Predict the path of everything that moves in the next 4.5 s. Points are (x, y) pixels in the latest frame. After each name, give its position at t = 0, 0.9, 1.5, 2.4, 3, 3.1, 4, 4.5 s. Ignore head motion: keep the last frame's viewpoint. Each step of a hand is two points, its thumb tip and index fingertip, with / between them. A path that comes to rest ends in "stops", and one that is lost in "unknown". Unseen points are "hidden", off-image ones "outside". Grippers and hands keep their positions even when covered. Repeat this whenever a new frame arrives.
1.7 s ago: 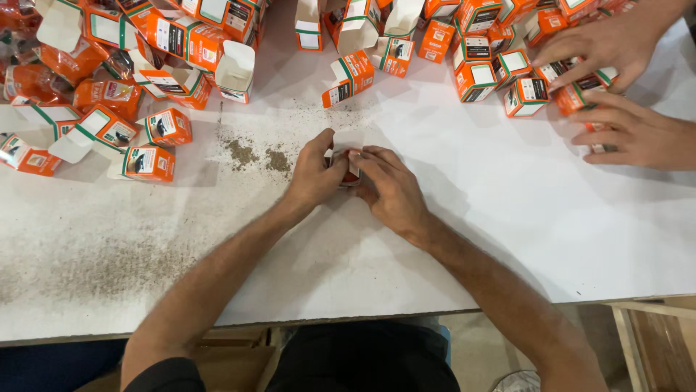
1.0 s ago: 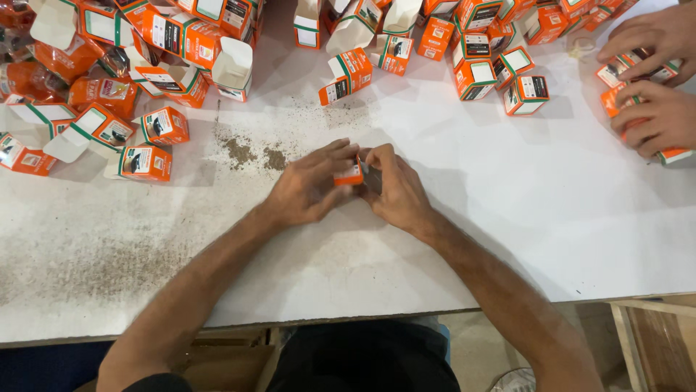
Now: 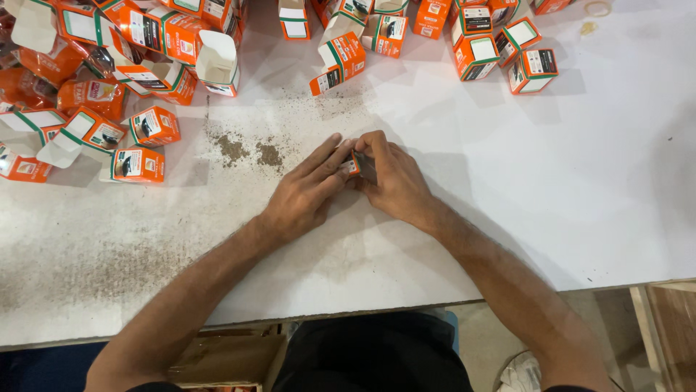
small orange carton: (352, 164) (501, 99) stops
small orange carton: (340, 61) (388, 99) (350, 142) (338, 153) (332, 155) (332, 158) (339, 163) (487, 25)
small orange carton: (350, 14) (350, 14) (350, 14) (350, 14) (350, 14) (350, 14) (350, 14) (385, 89)
orange plastic packet: hidden hidden (299, 84) (342, 150) hidden hidden hidden hidden
left hand: (338, 187)/(348, 173) outside (301, 105)/(283, 81) (340, 145)/(342, 143) (324, 143)/(325, 145) (336, 147)/(330, 146) (335, 184)/(334, 172) (373, 86)/(372, 62)
right hand: (353, 182)/(363, 146) (375, 122)/(404, 81) (348, 172)/(359, 131) (340, 180)/(357, 131) (343, 180)/(345, 153) (341, 181)/(347, 150) (344, 180)/(351, 120) (366, 128)/(398, 48)

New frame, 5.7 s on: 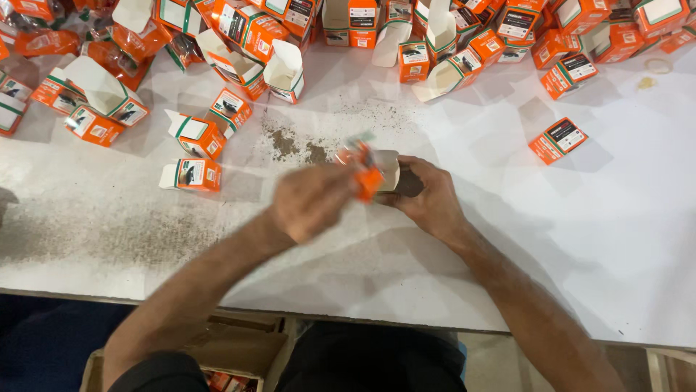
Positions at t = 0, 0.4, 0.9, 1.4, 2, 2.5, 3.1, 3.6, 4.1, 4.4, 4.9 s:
small orange carton: (383, 174) (388, 179) (375, 176) (375, 177) (380, 177) (415, 150) (552, 84) stops
small orange carton: hidden hidden (215, 155) (215, 155) (215, 155) (215, 155) (385, 158) (366, 157) (385, 171) (388, 183) (385, 168)
orange plastic packet: (362, 169) (393, 170) (379, 176) hidden hidden hidden hidden hidden hidden hidden hidden
orange plastic packet: hidden hidden hidden hidden hidden hidden hidden hidden (329, 148) (389, 189) (385, 168)
left hand: (339, 185)/(346, 178) (375, 189)/(380, 170) (377, 171)/(383, 162) (375, 176)/(377, 168) (382, 192)/(382, 183) (342, 191)/(349, 163) (329, 135)/(332, 138) (244, 46)/(234, 17) (341, 154)/(315, 146) (381, 187)/(394, 167) (385, 176)/(368, 130)
right hand: (386, 194)/(395, 159) (383, 199)/(391, 159) (381, 198)/(397, 160) (384, 197)/(385, 173) (386, 198)/(406, 168) (412, 170)/(440, 126) (371, 179)/(394, 132) (359, 178)/(367, 139) (381, 195)/(394, 163) (391, 198)/(391, 166) (387, 196)/(400, 158)

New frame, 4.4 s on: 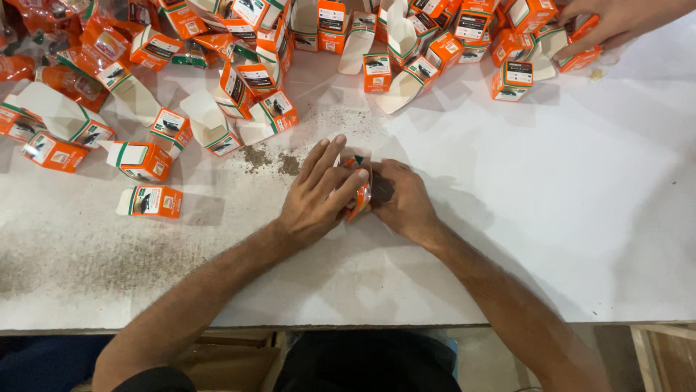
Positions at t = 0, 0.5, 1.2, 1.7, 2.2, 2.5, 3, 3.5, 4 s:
small orange carton: (357, 185) (354, 171) (352, 178) (359, 179) (357, 179) (359, 183) (476, 71) stops
small orange carton: (272, 115) (272, 115) (272, 115) (272, 115) (272, 115) (272, 115) (311, 164) (350, 148) (355, 170)
orange plastic packet: (358, 191) (355, 171) hidden hidden hidden hidden hidden hidden hidden
left hand: (350, 190)/(359, 169) (356, 179)/(335, 135) (350, 176)/(349, 162) (359, 196)/(354, 187) (354, 190)/(352, 184) (356, 207)/(355, 192) (315, 172)/(330, 146) (246, 76)/(242, 37) (314, 165)/(311, 150)
right hand: (362, 200)/(359, 168) (359, 199)/(368, 160) (359, 200)/(364, 181) (360, 197)/(379, 171) (357, 201)/(368, 160) (362, 203)/(362, 152) (340, 191)/(368, 125) (353, 176)/(370, 141) (357, 198)/(365, 168)

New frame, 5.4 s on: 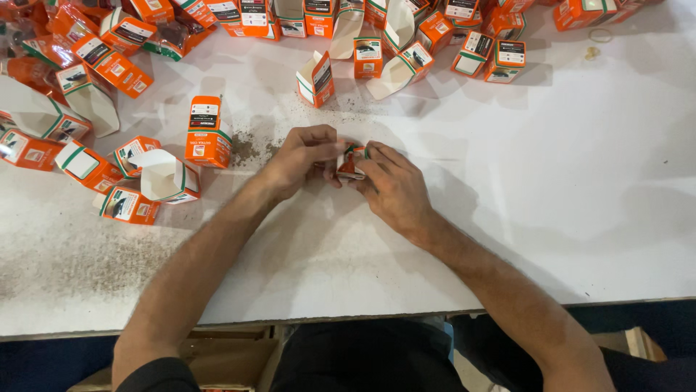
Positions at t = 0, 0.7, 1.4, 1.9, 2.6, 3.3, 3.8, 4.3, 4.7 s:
small orange carton: (350, 163) (357, 161) (424, 107) (485, 72) stops
small orange carton: (315, 79) (315, 79) (315, 79) (368, 128) (357, 146) (354, 156) (352, 161) (356, 164) (358, 162)
orange plastic packet: hidden hidden hidden hidden (317, 132) (363, 158) (350, 157) hidden hidden
left hand: (337, 145)/(337, 150) (352, 178)/(353, 157) (324, 127)/(315, 81) (258, 38)/(252, 43) (312, 148)/(310, 136) (358, 158)/(351, 143) (344, 159)/(347, 153) (350, 176)/(359, 156) (353, 178)/(354, 165)
right hand: (354, 185)/(359, 162) (354, 182)/(377, 149) (394, 143)/(431, 95) (361, 153)/(379, 106) (355, 175)/(365, 137) (361, 184)/(364, 147) (361, 184)/(361, 152) (362, 181)/(381, 149) (360, 181)/(378, 146)

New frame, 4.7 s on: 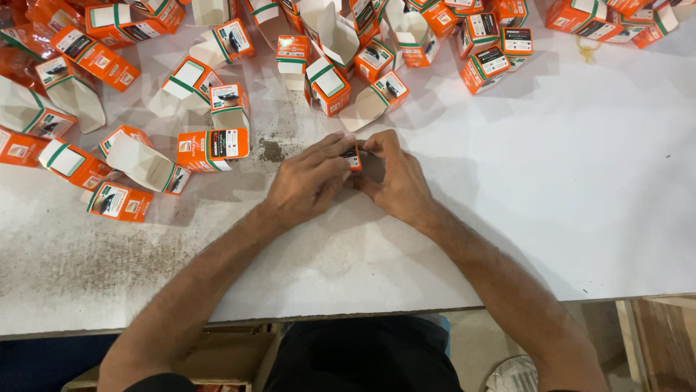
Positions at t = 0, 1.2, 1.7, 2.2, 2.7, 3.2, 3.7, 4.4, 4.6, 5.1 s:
small orange carton: (351, 159) (476, 86) stops
small orange carton: (377, 99) (351, 129) (361, 145) (353, 153) (349, 152) (351, 154) (352, 155) (516, 90) stops
small orange carton: (327, 87) (327, 87) (327, 87) (327, 87) (327, 87) (327, 87) (327, 87) (248, 138) (335, 150) (322, 164)
orange plastic packet: hidden (58, 2) outside (363, 160) (351, 155) hidden hidden hidden hidden hidden
left hand: (344, 177)/(345, 164) (102, 22)/outside outside (356, 161)/(359, 143) (351, 148)/(345, 141) (351, 151)/(349, 145) (354, 171)/(358, 156) (271, 153)/(239, 123) (330, 182)/(330, 146) unknown
right hand: (352, 180)/(371, 143) (341, 149)/(357, 110) (356, 166)/(363, 125) (361, 178)/(366, 139) (357, 181)/(372, 137) (354, 179)/(359, 152) (362, 178)/(378, 147) (343, 174)/(364, 120) (346, 173)/(337, 139) (324, 182)/(326, 128)

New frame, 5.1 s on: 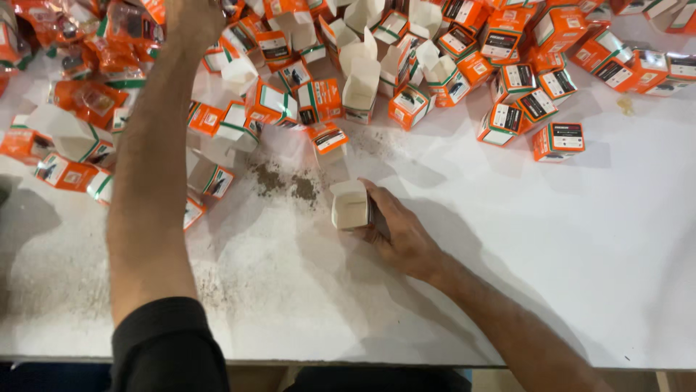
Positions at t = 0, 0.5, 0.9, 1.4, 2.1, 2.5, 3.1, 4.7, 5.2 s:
small orange carton: (351, 206) (358, 212) (380, 233) (370, 216) (364, 221) (369, 229) (372, 225) (482, 144) (482, 144)
small orange carton: (329, 150) (329, 150) (329, 150) (329, 150) (329, 150) (329, 150) (329, 150) (369, 224) (373, 259)
orange plastic packet: hidden (167, 18) (384, 243) (378, 221) hidden hidden hidden hidden hidden
right hand: (357, 234)/(364, 181) (360, 237)/(367, 195) (377, 247)/(376, 214) (372, 249)/(378, 209) (371, 247)/(373, 222) (380, 245)/(395, 208) (379, 245)/(390, 209) (366, 241)/(372, 199) (375, 245)/(376, 207)

